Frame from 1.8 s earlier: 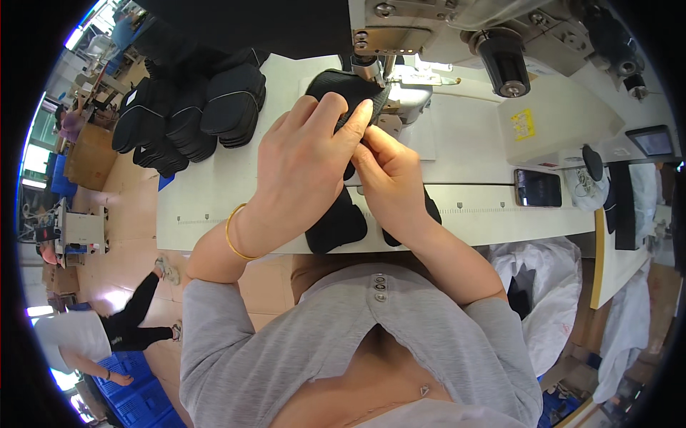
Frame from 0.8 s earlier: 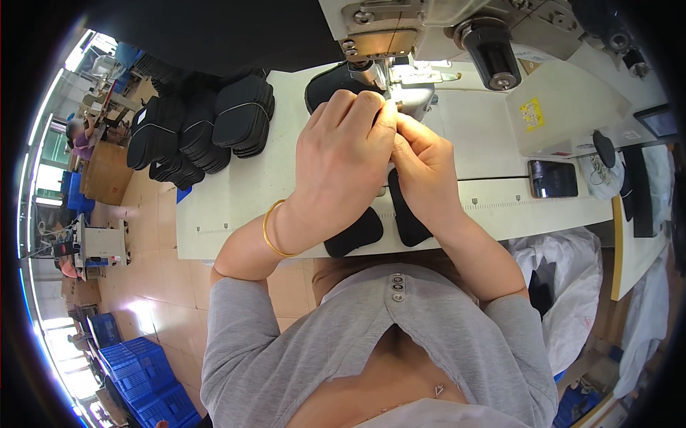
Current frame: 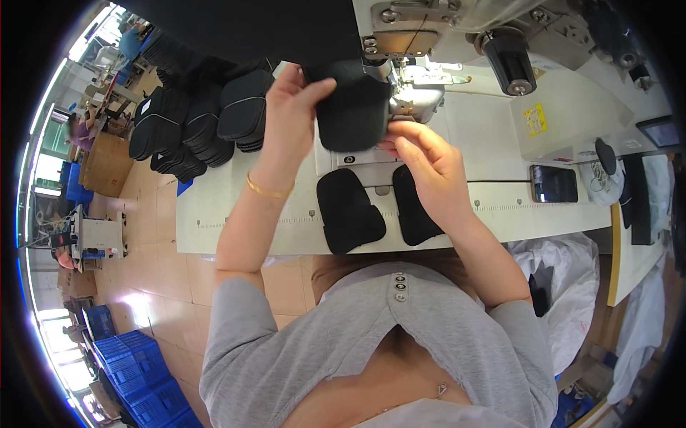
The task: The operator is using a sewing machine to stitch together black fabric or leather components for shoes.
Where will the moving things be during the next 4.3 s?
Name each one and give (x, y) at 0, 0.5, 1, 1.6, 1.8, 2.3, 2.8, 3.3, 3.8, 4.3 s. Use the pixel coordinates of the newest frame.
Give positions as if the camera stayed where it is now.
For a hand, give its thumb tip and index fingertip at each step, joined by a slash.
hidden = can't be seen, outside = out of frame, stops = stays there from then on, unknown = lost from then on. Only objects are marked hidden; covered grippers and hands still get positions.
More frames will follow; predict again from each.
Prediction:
flat black fabric piece: (349, 211) (349, 211) (364, 215) (364, 185) (364, 185) (348, 169) (351, 170) (341, 128) (358, 106) (361, 109)
padded black fabric piece: (415, 207) (415, 207) (423, 200) (406, 190) (400, 160) (359, 137) (359, 136) (366, 90) hidden hidden
left hand: (327, 73)/(325, 56) (338, 180)/(305, 170) (361, 206)/(339, 164) (364, 169)/(360, 149) (358, 169)/(356, 148) (329, 158)/(326, 138) (325, 148)/(321, 130) (339, 108)/(331, 89) (353, 71)/(344, 63) (352, 70)/(343, 63)
right hand: (399, 140)/(386, 129) (431, 196)/(450, 182) (442, 191)/(439, 168) (406, 183)/(395, 178) (399, 187)/(402, 181) (402, 194)/(402, 195) (420, 188)/(401, 183) (398, 160)/(384, 160) (408, 116)/(389, 123) (407, 120)/(388, 126)

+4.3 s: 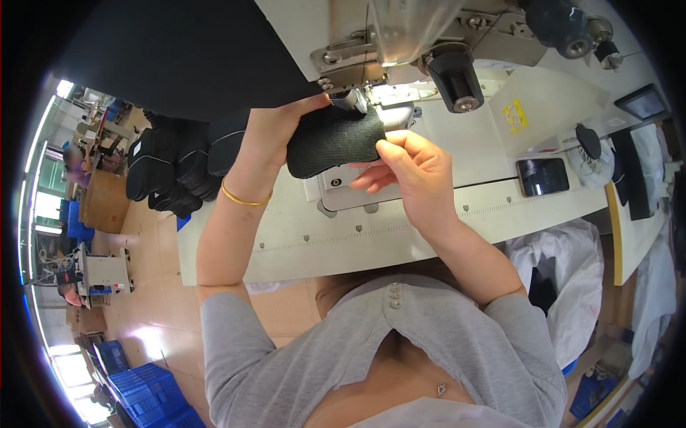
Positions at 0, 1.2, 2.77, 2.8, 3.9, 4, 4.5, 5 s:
flat black fabric piece: (334, 139) (340, 125) (325, 105) (325, 105) (355, 129) (357, 126) (349, 133) (346, 134)
padded black fabric piece: hidden hidden hidden hidden (364, 151) (363, 151) (373, 165) (375, 165)
left hand: (326, 97)/(317, 91) (341, 158)/(354, 139) (340, 144)/(353, 112) (342, 143)/(353, 113) (346, 136)/(351, 125) (345, 139)/(350, 128) (352, 167)/(361, 141) (352, 175)/(369, 147)
right hand: (382, 140)/(365, 148) (362, 163)/(334, 151) (354, 151)/(330, 131) (354, 152)/(330, 131) (355, 172)/(355, 184) (356, 171)/(356, 184) (373, 162)/(357, 165) (381, 167)/(362, 165)

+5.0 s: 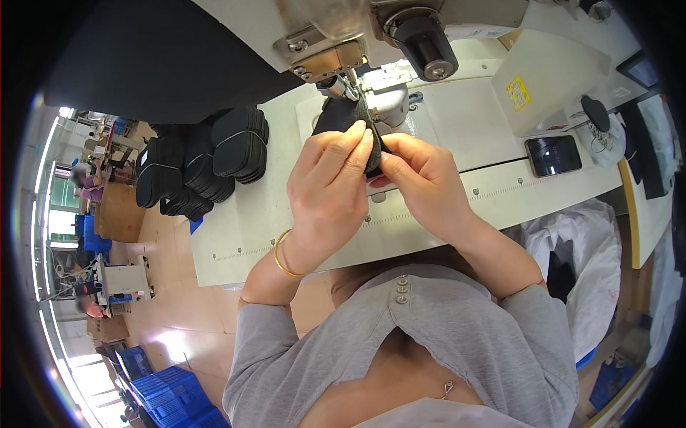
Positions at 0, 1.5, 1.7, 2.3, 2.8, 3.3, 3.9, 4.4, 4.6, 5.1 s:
flat black fabric piece: (343, 122) (337, 118) (331, 118) (316, 101) (322, 93) (322, 91) (321, 90) (331, 104) stops
left hand: (353, 163)/(367, 134) (359, 156)/(366, 131) (360, 161)/(367, 131) (342, 146)/(352, 117) (336, 131)/(347, 106) (347, 131)/(350, 106) (346, 127)/(348, 113) (333, 141)/(345, 106) (335, 141)/(345, 110) (342, 140)/(348, 110)
right hand: (382, 153)/(363, 153) (373, 146)/(364, 160) (375, 151)/(359, 159) (356, 150)/(335, 128) (350, 150)/(330, 112) (361, 152)/(337, 120) (365, 150)/(341, 122) (340, 153)/(353, 165) (336, 153)/(345, 169) (338, 151)/(345, 168)

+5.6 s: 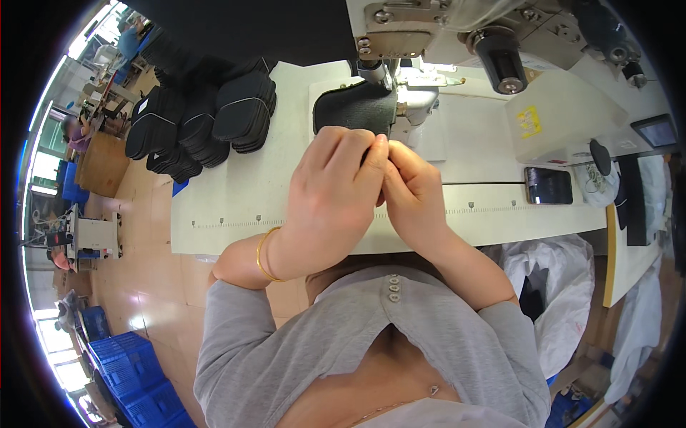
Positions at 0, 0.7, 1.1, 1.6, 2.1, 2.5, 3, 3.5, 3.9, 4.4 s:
flat black fabric piece: (355, 112) (349, 85) (354, 87) (362, 129) hidden hidden hidden hidden hidden hidden
padded black fabric piece: hidden hidden hidden (386, 174) (351, 181) (353, 195) (291, 98) hidden hidden hidden
stack of flat black fabric pieces: (244, 110) (244, 110) (244, 110) (244, 110) (244, 110) (244, 110) (244, 110) (244, 110) (245, 110) (216, 235)
white rubber band: (245, 98) (245, 98) (245, 98) (245, 98) (245, 98) (245, 98) (245, 98) (245, 98) (237, 143) (230, 205)
left hand: (367, 177)/(379, 137) (382, 145)/(391, 110) (379, 143)/(390, 109) (356, 176)/(374, 143) (312, 199)/(307, 180) (312, 207)/(313, 194) (271, 109)/(279, 99) (372, 40)/(372, 40) (264, 106)/(244, 74) (230, 206)/(203, 188)
right hand: (375, 154)/(373, 171) (388, 127)/(375, 144) (385, 125)/(375, 143) (385, 139)/(376, 144) (387, 177)/(394, 154) (381, 190)/(378, 181) (411, 199)/(402, 189) (444, 212)/(437, 203) (435, 215)/(430, 208) (313, 165)/(304, 124)

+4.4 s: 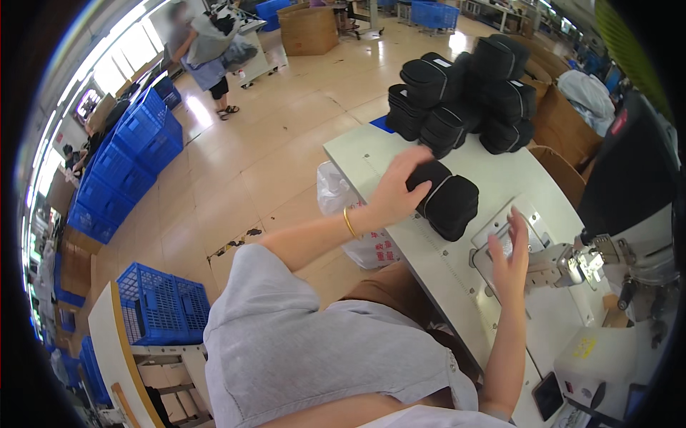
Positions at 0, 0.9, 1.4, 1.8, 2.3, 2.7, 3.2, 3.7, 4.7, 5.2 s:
stack of flat black fabric pieces: (444, 200) (488, 288) (490, 307) (492, 298) (483, 331) (494, 297) (478, 278) (468, 246) (474, 253) (472, 252)
white rubber band: (436, 190) (489, 285) (489, 306) (500, 298) (568, 393) (579, 413) hidden hidden hidden hidden
left hand: (425, 188)/(429, 157) (456, 309)/(495, 235) (451, 324)/(495, 261) (486, 299)/(493, 283) (479, 322)/(504, 313) (492, 279)/(487, 290) (474, 241)/(475, 251) (471, 206)/(470, 212) (510, 223)/(509, 215) (515, 218)/(515, 204)
right hand: (493, 238)/(513, 213) (466, 317)/(498, 284) (455, 323)/(489, 294) (480, 336)/(509, 323) (557, 391)/(550, 387) (574, 413)/(576, 416) (462, 378)/(473, 373) outside outside (470, 406)/(470, 412)

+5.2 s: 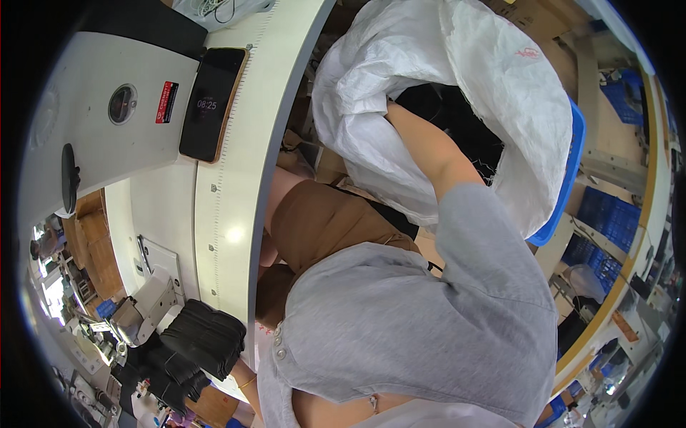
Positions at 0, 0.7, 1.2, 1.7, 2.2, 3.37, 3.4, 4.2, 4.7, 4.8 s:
stack of padded black fabric pieces: hidden hidden (394, 129) (281, 289) (306, 284) (198, 245) (198, 246) (193, 264) (201, 267) (202, 275)
white rubber band: hidden hidden (385, 117) (276, 288) (264, 77) hidden hidden hidden hidden hidden
left hand: (160, 331)/(155, 320) (171, 352)/(163, 346) (223, 425)/(204, 427) (291, 306)/(284, 275) (315, 312)/(301, 265) (246, 262)/(182, 261) (246, 262)/(182, 264) (207, 389)/(181, 382) (198, 332)/(183, 320) (199, 333)/(184, 324)
right hand: (350, 97)/(361, 84) (387, 114)/(395, 101) (425, 160)/(400, 96) (309, 309)/(279, 273) (257, 78)/(275, 91) (247, 271)/(179, 213) (248, 270)/(180, 214) (193, 272)/(180, 238) (194, 274)/(182, 245) (198, 281)/(176, 252)

